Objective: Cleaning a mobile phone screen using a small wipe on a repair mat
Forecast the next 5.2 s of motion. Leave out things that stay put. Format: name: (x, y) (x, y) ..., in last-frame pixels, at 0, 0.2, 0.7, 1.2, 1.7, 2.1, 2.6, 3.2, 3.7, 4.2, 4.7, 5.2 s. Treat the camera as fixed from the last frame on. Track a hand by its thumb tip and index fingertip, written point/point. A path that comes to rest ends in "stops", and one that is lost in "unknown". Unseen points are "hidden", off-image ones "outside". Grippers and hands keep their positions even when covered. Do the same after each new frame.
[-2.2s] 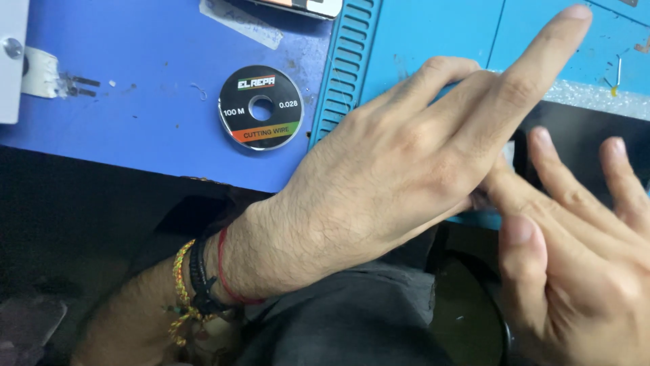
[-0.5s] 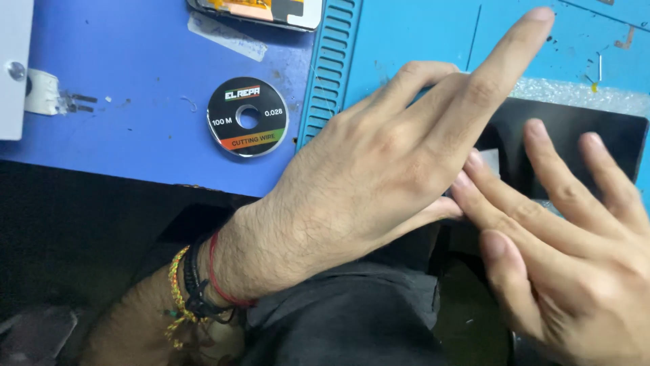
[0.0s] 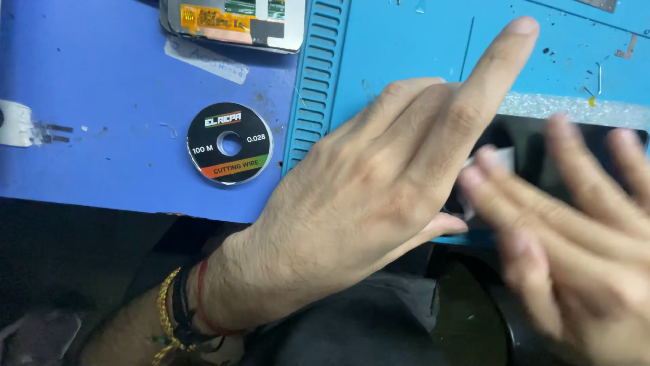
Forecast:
small white wipe: (487, 175) (474, 177) (493, 170) (497, 139) (495, 136) (503, 152) (503, 134) (509, 142) (507, 156) (499, 174) (492, 160) (494, 147)
left hand: (474, 239)/(516, 56) (470, 246)/(514, 57) (468, 243)/(518, 60) (471, 245)/(523, 55) (470, 244)/(512, 65) (469, 242)/(508, 69) (468, 240)/(518, 64) (474, 238)/(523, 57) (474, 236)/(523, 57) (468, 236)/(519, 63) (484, 240)/(527, 40) (479, 233)/(522, 48)
right hand: (524, 215)/(478, 158) (521, 210)/(472, 153) (516, 228)/(483, 162) (518, 196)/(491, 128) (502, 197)/(492, 131) (499, 196)/(491, 130) (502, 178)/(494, 119) (503, 194)/(500, 131) (517, 212)/(498, 144) (506, 231)/(491, 155) (486, 243)/(498, 147) (487, 218)/(485, 143)

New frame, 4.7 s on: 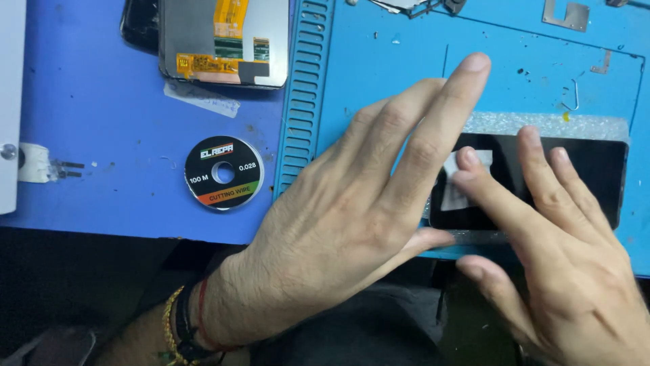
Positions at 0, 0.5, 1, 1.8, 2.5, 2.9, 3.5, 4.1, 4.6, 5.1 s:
small white wipe: (466, 177) (465, 166) (453, 176) (464, 146) (454, 170) (459, 154) (466, 129) (462, 171) (484, 142) (455, 188)
left hand: (467, 252)/(467, 79) (462, 245)/(463, 86) (462, 232)/(466, 89) (460, 197)/(466, 81) (453, 218)/(463, 79) (450, 167)/(465, 80) (452, 186)/(467, 80) (483, 245)/(465, 82) (465, 251)/(472, 81) (459, 251)/(468, 81)
right hand: (466, 256)/(470, 165) (461, 233)/(457, 162) (448, 239)/(447, 164) (442, 213)/(445, 141) (438, 227)/(439, 157) (440, 215)/(437, 156) (442, 204)/(441, 145) (458, 222)/(441, 157) (461, 207)/(455, 139) (469, 230)/(448, 181)

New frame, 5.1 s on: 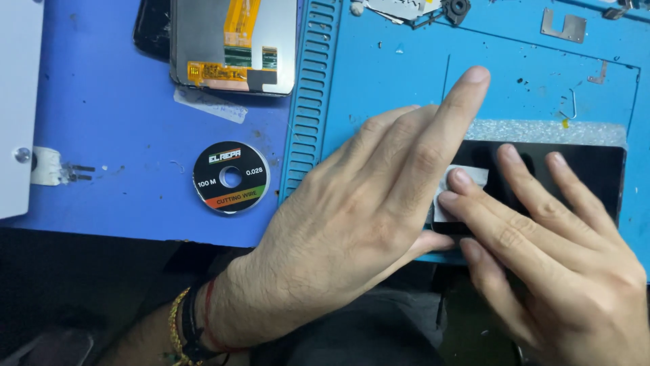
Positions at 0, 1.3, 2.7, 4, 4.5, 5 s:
small white wipe: (459, 192) (465, 162) (470, 139) (530, 158) (538, 162) (509, 156)
left hand: (462, 254)/(474, 91) (446, 172)/(472, 85) (465, 230)/(474, 84) (464, 256)/(483, 94) (468, 252)/(496, 90) (466, 248)/(489, 90)
right hand: (472, 234)/(452, 185) (443, 205)/(441, 148) (447, 216)/(447, 157) (497, 213)/(495, 160) (517, 226)/(516, 162) (484, 231)/(485, 163)

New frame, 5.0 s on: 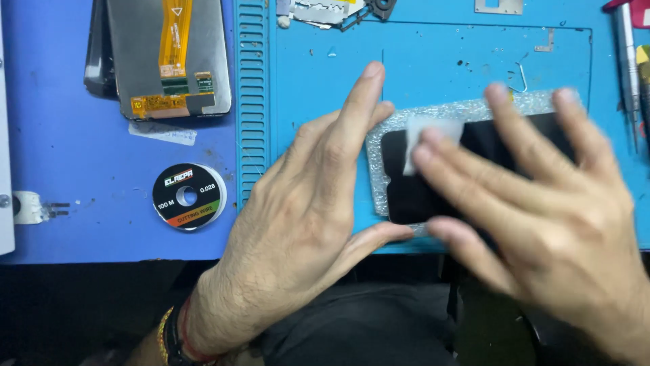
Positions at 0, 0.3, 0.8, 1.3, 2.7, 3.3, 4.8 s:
small white wipe: (431, 143) (424, 124) (400, 167) (397, 154) (439, 122) (405, 183) (438, 183)
left hand: (415, 237)/(372, 88) (416, 237)/(373, 92) (426, 243)/(362, 96) (411, 215)/(353, 97) (414, 246)/(371, 90) (416, 226)/(374, 91) (421, 263)/(371, 99)
right hand: (420, 219)/(409, 153) (415, 214)/(402, 145) (388, 241)/(388, 161) (381, 224)/(383, 154) (417, 206)/(411, 144) (415, 260)/(406, 185) (470, 259)/(431, 191)

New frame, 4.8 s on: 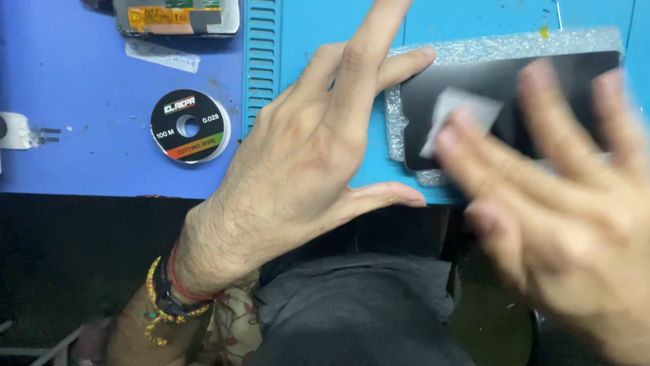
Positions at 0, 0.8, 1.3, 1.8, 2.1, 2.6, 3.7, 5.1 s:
small white wipe: (460, 124) (460, 147) (466, 130) (515, 107) (507, 143) (513, 140) (593, 112) (566, 134)
left hand: (431, 218)/(399, 3) (430, 197)/outside (434, 187)/outside (435, 184)/outside (436, 185)/outside (438, 185)/outside (441, 184)/outside (443, 185)/outside
right hand: (490, 205)/(449, 137) (527, 194)/(470, 135) (527, 190)/(471, 130) (551, 182)/(498, 127) (567, 199)/(513, 141) (571, 203)/(515, 138) (609, 168)/(552, 116) (587, 196)/(556, 136)

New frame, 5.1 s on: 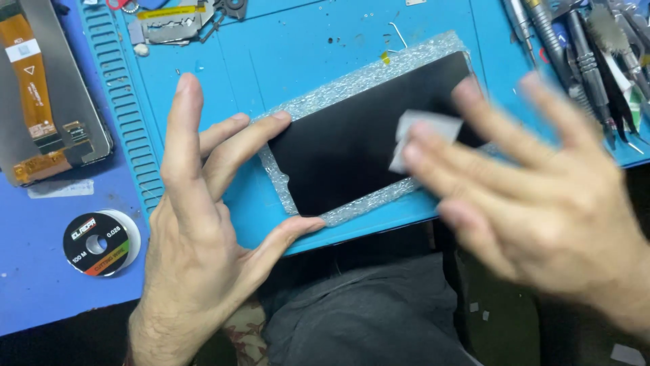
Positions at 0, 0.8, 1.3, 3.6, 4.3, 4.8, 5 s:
small white wipe: (425, 143) (430, 159) (395, 180) hidden (434, 147) (397, 154) (448, 112)
left hand: (333, 221)/(198, 102) (337, 220)/(199, 122) (330, 214)/(207, 118) (338, 212)/(204, 110) (342, 223)/(209, 102) stops
right hand: (460, 198)/(418, 147) (500, 187)/(439, 162) (414, 223)/(364, 194) unknown

